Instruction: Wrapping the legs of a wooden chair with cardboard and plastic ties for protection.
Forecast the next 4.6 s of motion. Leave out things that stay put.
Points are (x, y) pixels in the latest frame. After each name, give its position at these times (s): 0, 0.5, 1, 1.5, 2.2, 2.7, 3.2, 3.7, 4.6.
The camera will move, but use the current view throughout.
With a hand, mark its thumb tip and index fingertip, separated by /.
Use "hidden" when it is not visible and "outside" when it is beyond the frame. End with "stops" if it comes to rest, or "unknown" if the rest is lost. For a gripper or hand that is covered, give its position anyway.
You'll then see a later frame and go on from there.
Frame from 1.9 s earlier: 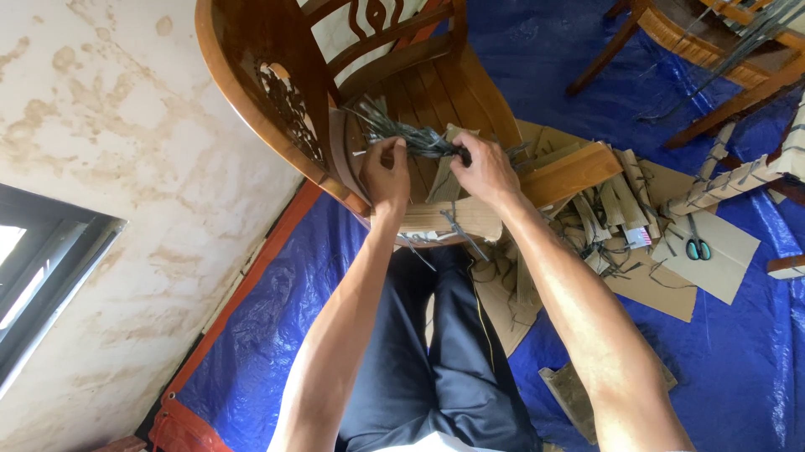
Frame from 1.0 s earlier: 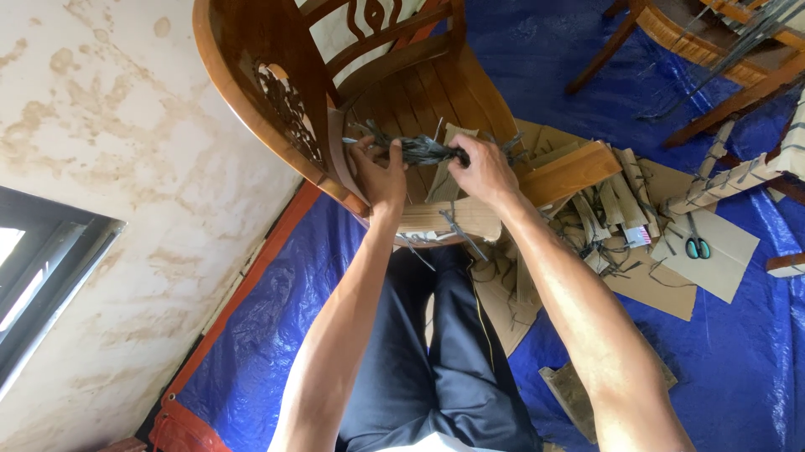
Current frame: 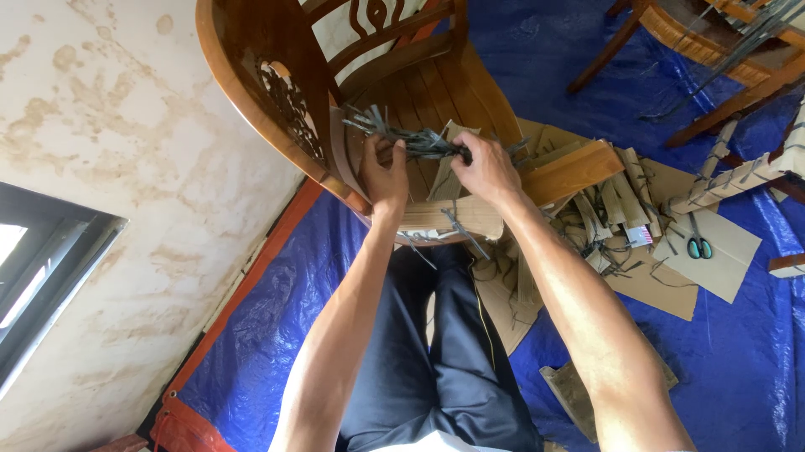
left hand: (400, 142)/(388, 133) (398, 136)/(385, 126) (390, 134)/(392, 129) (396, 140)/(385, 129) (396, 140)/(379, 130) (394, 140)/(383, 127) (395, 140)/(373, 118) (401, 136)/(388, 129) (438, 148)/(434, 156)

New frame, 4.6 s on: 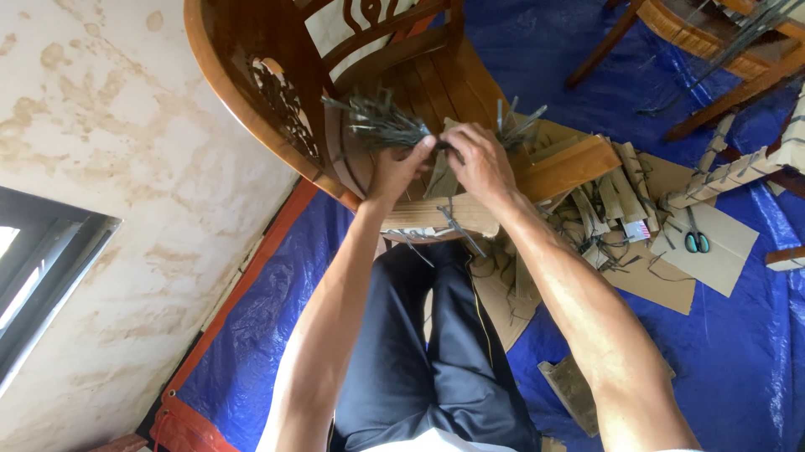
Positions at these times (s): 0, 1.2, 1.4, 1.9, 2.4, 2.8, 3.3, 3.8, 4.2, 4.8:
bundle of grey plastic ties: (428, 138) (409, 136) (390, 128) (378, 128) (378, 129) (377, 128) (377, 129) (376, 130) (373, 132) (362, 133)
single grey plastic tie: hidden hidden hidden hidden hidden hidden hidden hidden (445, 121) (523, 77)
left hand: (432, 144)/(428, 151) (432, 150)/(427, 150) (415, 136)/(418, 141) (401, 130)/(388, 120) (398, 129)/(385, 118) (398, 130)/(383, 119) (399, 130)/(386, 119) (395, 130)/(383, 120) (387, 129)/(376, 121) (393, 138)/(372, 133)
right hand: (448, 150)/(446, 138) (439, 158)/(440, 143) (448, 144)/(449, 122) (472, 141)/(466, 125) (479, 134)/(474, 122) (450, 151)/(451, 137) (442, 158)/(447, 145) (451, 145)/(455, 144) (486, 120)/(486, 124) (570, 125)/(562, 124)

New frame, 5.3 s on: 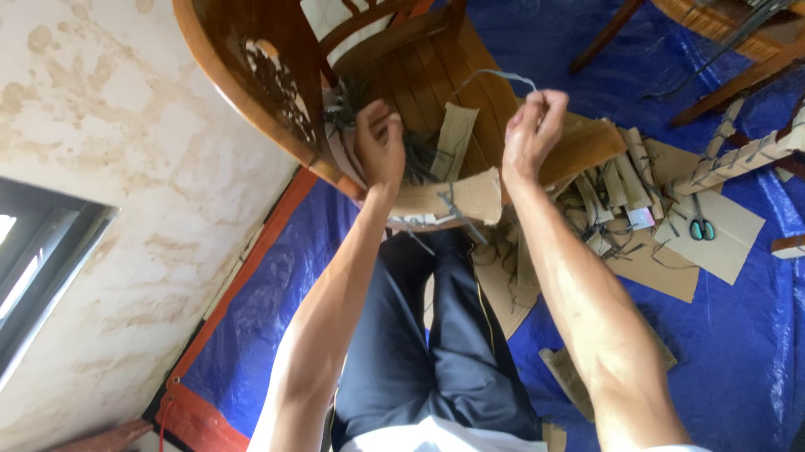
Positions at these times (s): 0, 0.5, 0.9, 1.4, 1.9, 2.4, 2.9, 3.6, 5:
single grey plastic tie: (493, 72) (431, 115) (508, 199) (416, 253) (418, 240) (416, 215) (418, 204) (417, 212) (411, 194)
left hand: (396, 115)/(381, 103) (439, 174)/(450, 173) (470, 268)/(468, 261) (428, 222)/(424, 192) (433, 217)/(417, 183) (430, 169)/(418, 172) (427, 170)/(417, 180) (421, 175)/(421, 168) (416, 198)/(413, 190)
right hand: (536, 92)/(530, 99) (448, 209)/(448, 209) (502, 240)/(484, 232) (423, 247)/(421, 246) (429, 213)/(423, 211) (415, 208)/(418, 208) (412, 209)/(416, 212) (418, 232)/(408, 231) (425, 190)/(412, 186)

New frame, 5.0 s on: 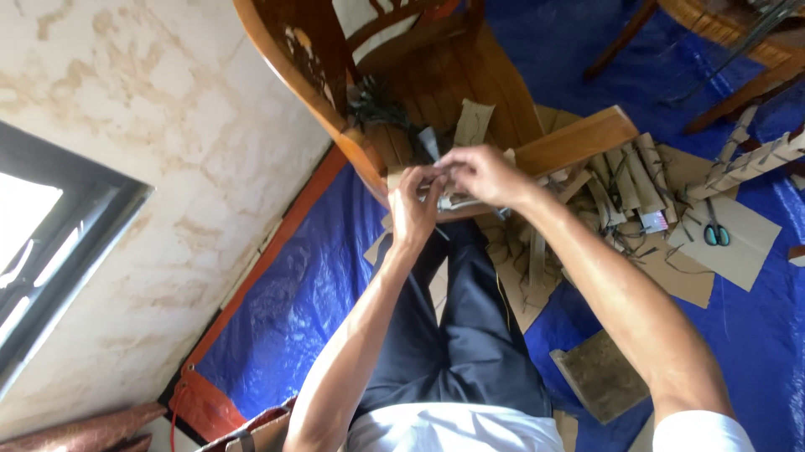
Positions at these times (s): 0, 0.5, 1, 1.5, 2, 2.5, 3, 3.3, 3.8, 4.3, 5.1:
single grey plastic tie: (436, 176) (438, 171) (440, 178) (439, 180) (440, 185) (447, 191) (449, 182) stops
left hand: (442, 178)/(439, 171) (440, 175)/(434, 168) (444, 201)/(423, 175) (444, 193)/(433, 166) (434, 187)/(443, 170) (442, 195)/(435, 193) (442, 206)/(439, 203) (441, 200)/(444, 200) (441, 201)/(445, 203) (440, 208)/(442, 203) (431, 182)/(435, 169)
right hand: (450, 173)/(437, 169) (441, 187)/(440, 184) (441, 185)/(446, 191) (444, 192)/(449, 190) (453, 181)/(450, 179) (455, 189)/(455, 184) (455, 178)/(458, 177) (463, 167)/(461, 173) (452, 175)/(455, 173) (446, 179)/(445, 181) (446, 190)/(441, 191)

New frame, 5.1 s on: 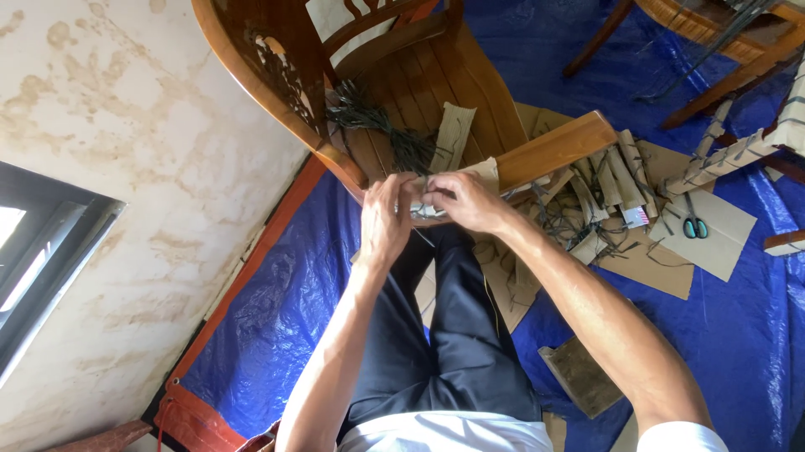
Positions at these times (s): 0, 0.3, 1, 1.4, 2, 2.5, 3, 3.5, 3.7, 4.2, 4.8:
bundle of grey plastic ties: (386, 126) (386, 126) (386, 126) (386, 126) (386, 126) (386, 126) (386, 126) (386, 126) (386, 126) (395, 135) (451, 104)
left hand: (411, 193)/(414, 179) (417, 203)/(422, 179) (425, 205)/(421, 179) (422, 207)/(416, 179) (419, 197)/(425, 187) (415, 195)/(417, 188) (415, 189)/(413, 183) (407, 188)/(410, 178) (406, 196)/(409, 184) (403, 207)/(402, 192) (425, 137)/(419, 125)
right hand: (426, 199)/(422, 200) (425, 205)/(425, 204) (427, 204)/(428, 199) (432, 198)/(431, 189) (429, 197)/(437, 191) (438, 205)/(444, 201) (448, 213)/(452, 211) (478, 123)/(478, 124) (431, 129)/(430, 127) (395, 156)/(406, 149) (459, 131)/(466, 119)

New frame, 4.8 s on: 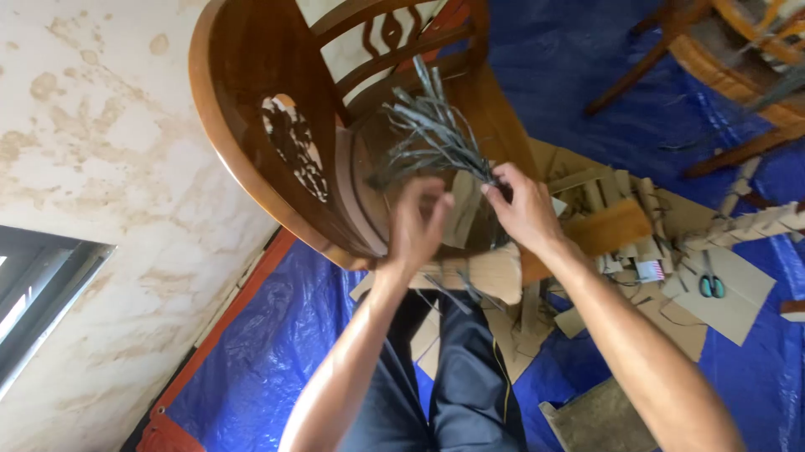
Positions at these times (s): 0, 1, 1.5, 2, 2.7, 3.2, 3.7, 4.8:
bundle of grey plastic ties: (481, 169) (486, 194) (490, 198) (491, 201) (497, 209) (502, 218) (514, 223) (493, 272)
single grey plastic tie: hidden hidden hidden hidden (431, 168) (418, 168) (400, 173) (393, 175)
left hand: (448, 199)/(442, 184) (446, 174)/(446, 173) (444, 177)/(446, 176) (447, 176)/(446, 178) (436, 173)/(437, 170) (423, 169)/(424, 168) (404, 171)/(404, 168) (399, 173)/(399, 169)

